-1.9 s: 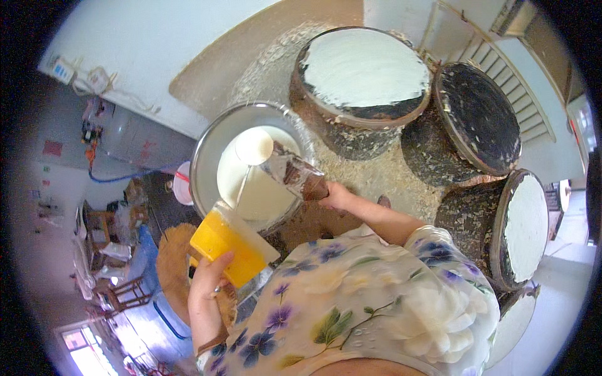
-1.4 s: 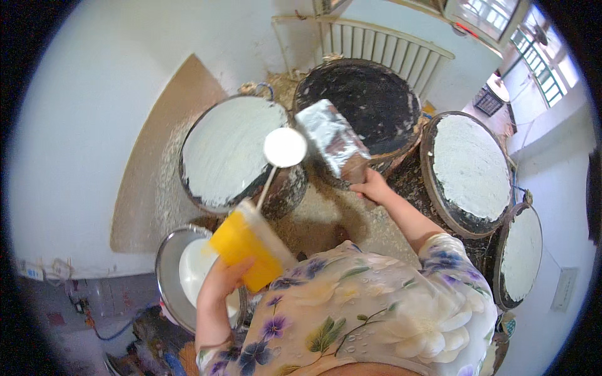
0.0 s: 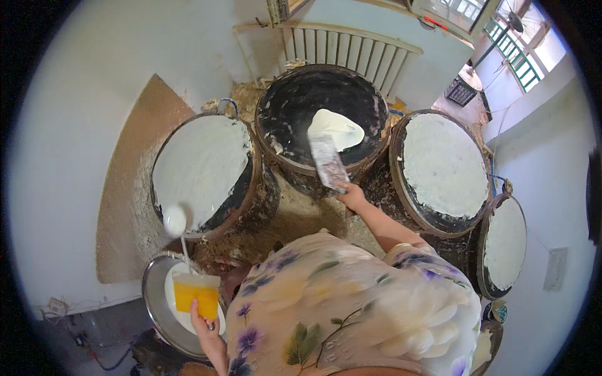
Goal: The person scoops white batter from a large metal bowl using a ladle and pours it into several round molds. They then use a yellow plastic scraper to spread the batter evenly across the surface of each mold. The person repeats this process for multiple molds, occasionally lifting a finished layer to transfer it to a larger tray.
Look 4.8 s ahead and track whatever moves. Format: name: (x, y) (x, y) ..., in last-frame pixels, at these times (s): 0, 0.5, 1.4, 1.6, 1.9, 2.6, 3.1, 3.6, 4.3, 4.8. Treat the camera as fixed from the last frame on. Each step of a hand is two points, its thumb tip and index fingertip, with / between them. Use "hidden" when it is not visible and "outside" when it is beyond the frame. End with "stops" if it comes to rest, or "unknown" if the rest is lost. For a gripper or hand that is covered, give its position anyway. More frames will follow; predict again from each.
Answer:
yellow plastic scraper: (197, 295) (210, 351) (220, 348) (221, 351) (222, 329) (225, 243) (231, 233) (231, 227) (233, 231) (231, 227)
metal spreading spatula with wooden handle: (328, 163) (351, 150) (320, 142) (318, 146) (375, 135) (378, 127) (333, 115) (291, 135) (325, 101) (347, 91)
metal ladle: (175, 222) (209, 329) stops
left hand: (199, 301)/(200, 293) (208, 345)/(212, 341) (205, 318)/(210, 314) (203, 314)/(209, 309) (199, 301)/(205, 294) (219, 242)/(229, 237) (225, 234)/(234, 230) (224, 230)/(235, 225) (227, 233)/(237, 230) (226, 229)/(233, 225)
right hand: (344, 196)/(340, 182) (348, 182)/(351, 169) (331, 174)/(330, 162) (346, 165)/(341, 161) (370, 160)/(372, 149) (377, 152)/(376, 143) (354, 137)/(351, 134) (316, 152)/(312, 147) (329, 130)/(329, 124) (357, 110)/(358, 112)

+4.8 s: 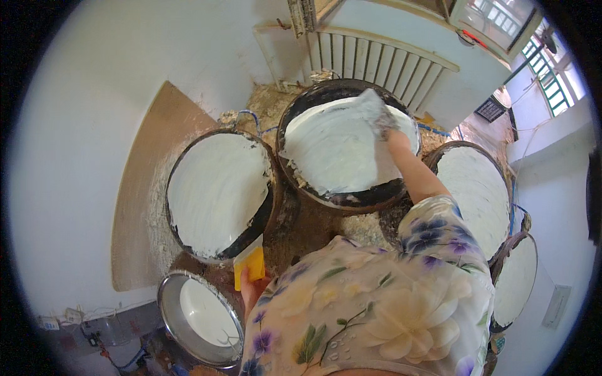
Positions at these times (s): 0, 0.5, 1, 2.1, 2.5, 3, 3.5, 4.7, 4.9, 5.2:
yellow plastic scraper: (249, 264) (251, 261) (252, 263) (251, 251) (252, 258) (251, 291) (244, 340) (364, 281) (416, 257) (418, 237)
metal spreading spatula with wooden handle: (378, 114) (312, 135) (382, 109) (410, 122) (414, 112) (257, 126) (211, 320) (240, 335) stops
left hand: (245, 267)/(252, 261) (246, 263)/(255, 256) (248, 264)/(257, 259) (246, 252)/(256, 249) (248, 258)/(258, 254) (247, 295)/(258, 288) (241, 344)/(244, 334) (336, 321)/(340, 312) (338, 312)/(341, 308) (338, 314)/(341, 313)
right hand: (388, 137)/(388, 138) (334, 157)/(329, 149) (386, 128)/(386, 127) (411, 144)/(412, 141) (416, 132)/(417, 133) (288, 138)/(281, 135) (234, 305)/(232, 303) (375, 292)/(374, 283) (419, 271)/(421, 264) (418, 248)/(420, 244)

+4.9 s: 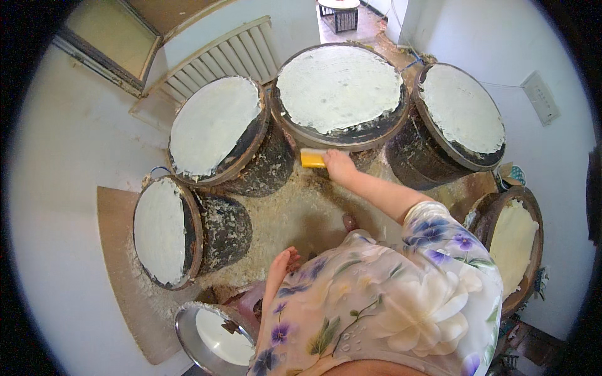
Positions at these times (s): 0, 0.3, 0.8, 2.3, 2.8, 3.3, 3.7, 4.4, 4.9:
yellow plastic scraper: (315, 159) (312, 145) (376, 126) (366, 51) (264, 96) (335, 163) (383, 135) (387, 142) (427, 181)
thin round cooked pancake: (339, 87) (339, 87) (339, 87) (339, 87) (339, 87) (339, 87) (339, 93) (349, 77) (398, 68)
left hand: (286, 253)/(292, 250) (292, 256)/(299, 255) (288, 236)/(291, 237) (318, 209)/(317, 214) (306, 224)/(310, 227) (282, 139)/(282, 141) (279, 96)/(269, 98) (302, 65)/(300, 62) (394, 33)/(393, 28)
right hand: (330, 167)/(327, 161) (319, 153)/(321, 149) (383, 134)/(384, 133) (371, 54)/(376, 54) (271, 85)/(272, 86) (351, 157)/(350, 153) (395, 136)/(395, 132) (400, 149)/(401, 145) (431, 192)/(423, 182)

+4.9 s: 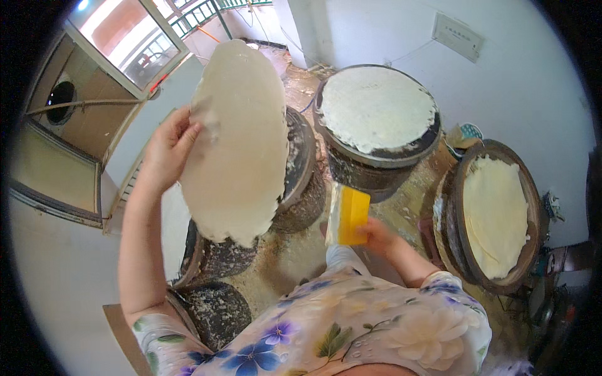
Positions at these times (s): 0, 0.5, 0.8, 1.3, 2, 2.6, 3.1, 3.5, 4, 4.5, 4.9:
yellow plastic scraper: (349, 215) (376, 190) (468, 178) (557, 239) (478, 229) (285, 374) outside outside outside outside outside
thin round cooked pancake: (235, 144) (269, 254) (377, 213) (525, 193) (491, 199) stops
left hand: (199, 126)/(202, 115) (236, 258)/(251, 232) (390, 204)/(394, 169) (496, 185)/(505, 180) (397, 284)/(394, 279) (288, 371)/(291, 359) outside outside outside outside outside
right hand: (356, 225)/(346, 218) (385, 191)/(366, 182) (476, 183)/(465, 169) (555, 244)/(555, 233) (478, 238)/(476, 231) (303, 374)/(289, 372) outside outside outside outside (252, 370)/(237, 374)

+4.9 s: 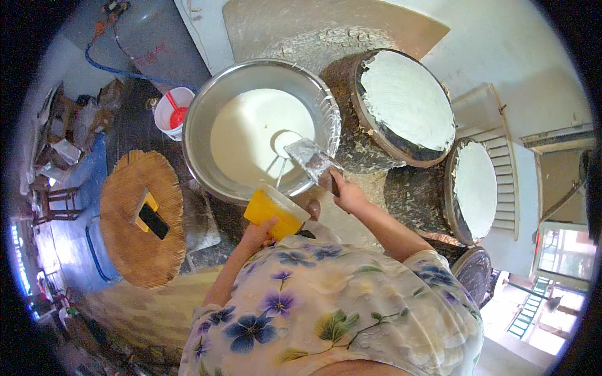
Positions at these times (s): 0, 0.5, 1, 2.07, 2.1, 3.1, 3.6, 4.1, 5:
yellow plastic scraper: (276, 211) (231, 212) (315, 267) (451, 317) (451, 315) (278, 181) (258, 186) (264, 189) (453, 264)
metal spreading spatula with wooden handle: (314, 163) (312, 171) (404, 200) (456, 325) (455, 323) (445, 324) (445, 325) (453, 294) (461, 313)
metal ladle: (286, 145) (266, 129) (398, 176) (490, 319) (492, 317) (293, 152) (273, 157) (268, 163) hidden
left hand: (274, 219)/(275, 216) (230, 219)/(229, 208) (314, 278)/(310, 252) (451, 315)/(452, 310) (451, 314)/(452, 308) (281, 182)/(276, 183) (265, 185)/(260, 185) (272, 189)/(266, 187) (454, 260)/(452, 265)
right hand: (337, 197)/(338, 169) (321, 208)/(326, 198) (376, 232)/(383, 222) (427, 331)/(433, 328) (427, 330)/(434, 326) (420, 318)/(427, 318) (421, 329)/(425, 327) (428, 306)/(436, 301) (436, 324)/(438, 319)

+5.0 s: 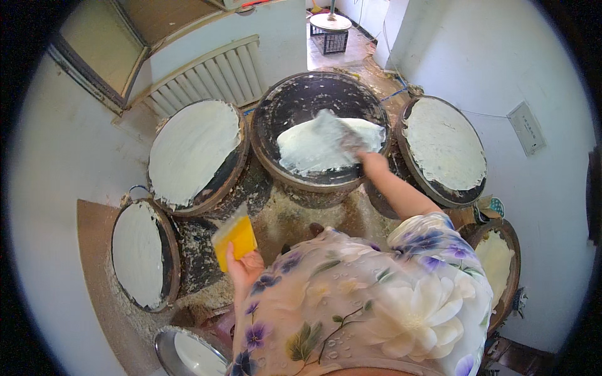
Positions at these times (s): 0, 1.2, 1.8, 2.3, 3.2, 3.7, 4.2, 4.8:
yellow plastic scraper: (235, 240) (239, 239) (239, 247) (243, 236) (240, 228) (238, 225) (238, 226) (247, 200)
metal spreading spatula with wooden handle: (340, 134) (293, 144) (358, 115) (331, 104) (326, 97) (297, 105) (332, 87) (392, 123)
left hand: (229, 243)/(238, 239) (233, 241)/(246, 241) (234, 246)/(247, 245) (238, 237)/(251, 236) (233, 230)/(246, 227) (232, 227)/(245, 226) (231, 226)/(245, 225) (240, 200)/(255, 203)
right hand: (365, 161)/(359, 157) (321, 162)/(313, 153) (356, 140)/(355, 130) (348, 126)/(347, 126) (344, 115)/(344, 116) (315, 126)/(308, 120) (344, 103)/(343, 104) (402, 147)/(399, 140)

